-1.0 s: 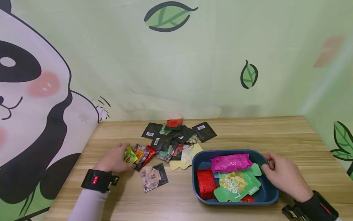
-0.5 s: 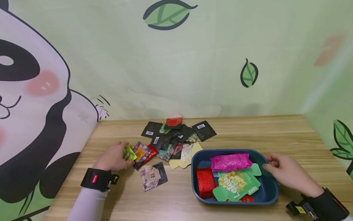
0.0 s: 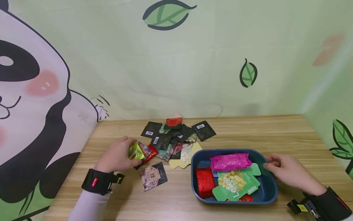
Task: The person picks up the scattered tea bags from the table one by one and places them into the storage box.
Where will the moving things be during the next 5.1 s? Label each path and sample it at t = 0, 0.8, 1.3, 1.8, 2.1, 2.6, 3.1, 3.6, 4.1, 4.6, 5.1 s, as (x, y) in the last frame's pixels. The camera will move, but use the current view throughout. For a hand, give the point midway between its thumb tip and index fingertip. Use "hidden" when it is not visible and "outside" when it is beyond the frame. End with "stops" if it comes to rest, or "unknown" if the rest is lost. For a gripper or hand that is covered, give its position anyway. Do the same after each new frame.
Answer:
yellow-green Lipton tea bag: (136, 152) (198, 163) (209, 168) (201, 172) stops
purple tea bag with orange label: (144, 151) (144, 151) (144, 151) (144, 151) (144, 151) (144, 151) (140, 153) (141, 153) (143, 152) (166, 152) (198, 159)
left hand: (141, 148) (199, 155) (210, 161) (203, 152) (185, 146) (152, 147) (145, 148) (143, 151) (143, 150) (164, 151) (193, 155)

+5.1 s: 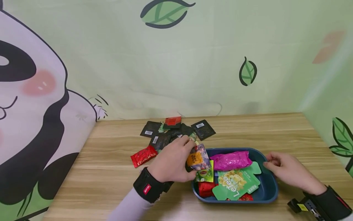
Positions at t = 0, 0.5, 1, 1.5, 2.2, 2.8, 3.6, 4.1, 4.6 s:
purple tea bag with orange label: (198, 158) (213, 162) (210, 170) stops
red foil tea packet: (144, 157) (144, 157) (144, 157) (144, 157) (147, 154) (148, 153) (165, 155) (207, 171) (221, 182)
left hand: (193, 155) (209, 157) (210, 156) (187, 155) (153, 150) (148, 149) (163, 152) (200, 166) (211, 176)

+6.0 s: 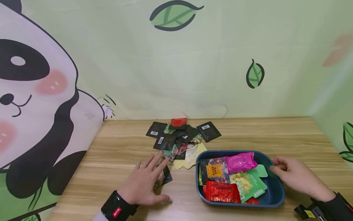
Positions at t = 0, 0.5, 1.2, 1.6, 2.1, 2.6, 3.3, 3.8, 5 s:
black and pale pink tea bag: (164, 177) (161, 177) (162, 178) (165, 178) (166, 178) (179, 169) (223, 175) (222, 186) (222, 186)
left hand: (169, 171) (163, 171) (163, 172) (162, 173) (161, 173) (172, 163) (211, 170) (220, 164) (176, 132)

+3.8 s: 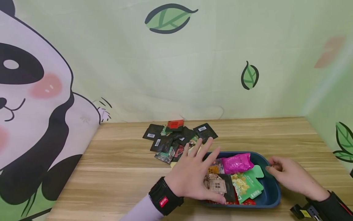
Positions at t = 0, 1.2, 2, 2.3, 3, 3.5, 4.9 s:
black tea bag with barcode: (162, 144) hidden (167, 142) (167, 142) (166, 142) (165, 143) (171, 144)
left hand: (216, 166) (173, 134) (166, 136) (165, 137) (162, 139) (164, 139) (168, 139)

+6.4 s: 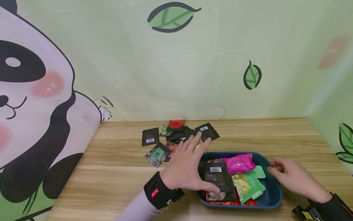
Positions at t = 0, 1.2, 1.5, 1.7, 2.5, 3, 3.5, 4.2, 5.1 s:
black tea bag with green label: (158, 155) (164, 150) (164, 150) (164, 150) (162, 149) (162, 145) (168, 148) (219, 163) (248, 192)
left hand: (209, 157) (165, 146) (164, 148) (163, 149) (161, 149) (159, 147) (165, 145) (212, 159) (260, 178)

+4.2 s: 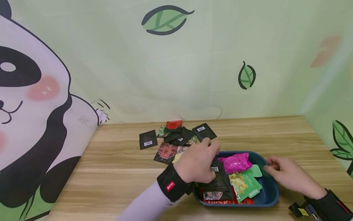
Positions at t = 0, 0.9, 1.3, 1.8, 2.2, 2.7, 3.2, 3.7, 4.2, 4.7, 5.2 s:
black tea bag with green label: (215, 162) (243, 190) stops
black tea bag with red label: (174, 126) (174, 126) (174, 126) (176, 126) (178, 125) (181, 125) (180, 126) (181, 127) (185, 128) (186, 129) (186, 131)
left hand: (209, 158) (255, 176) (226, 155) (190, 126) (184, 124) (181, 125) (178, 125) (178, 127) (183, 124) (184, 130) (183, 127)

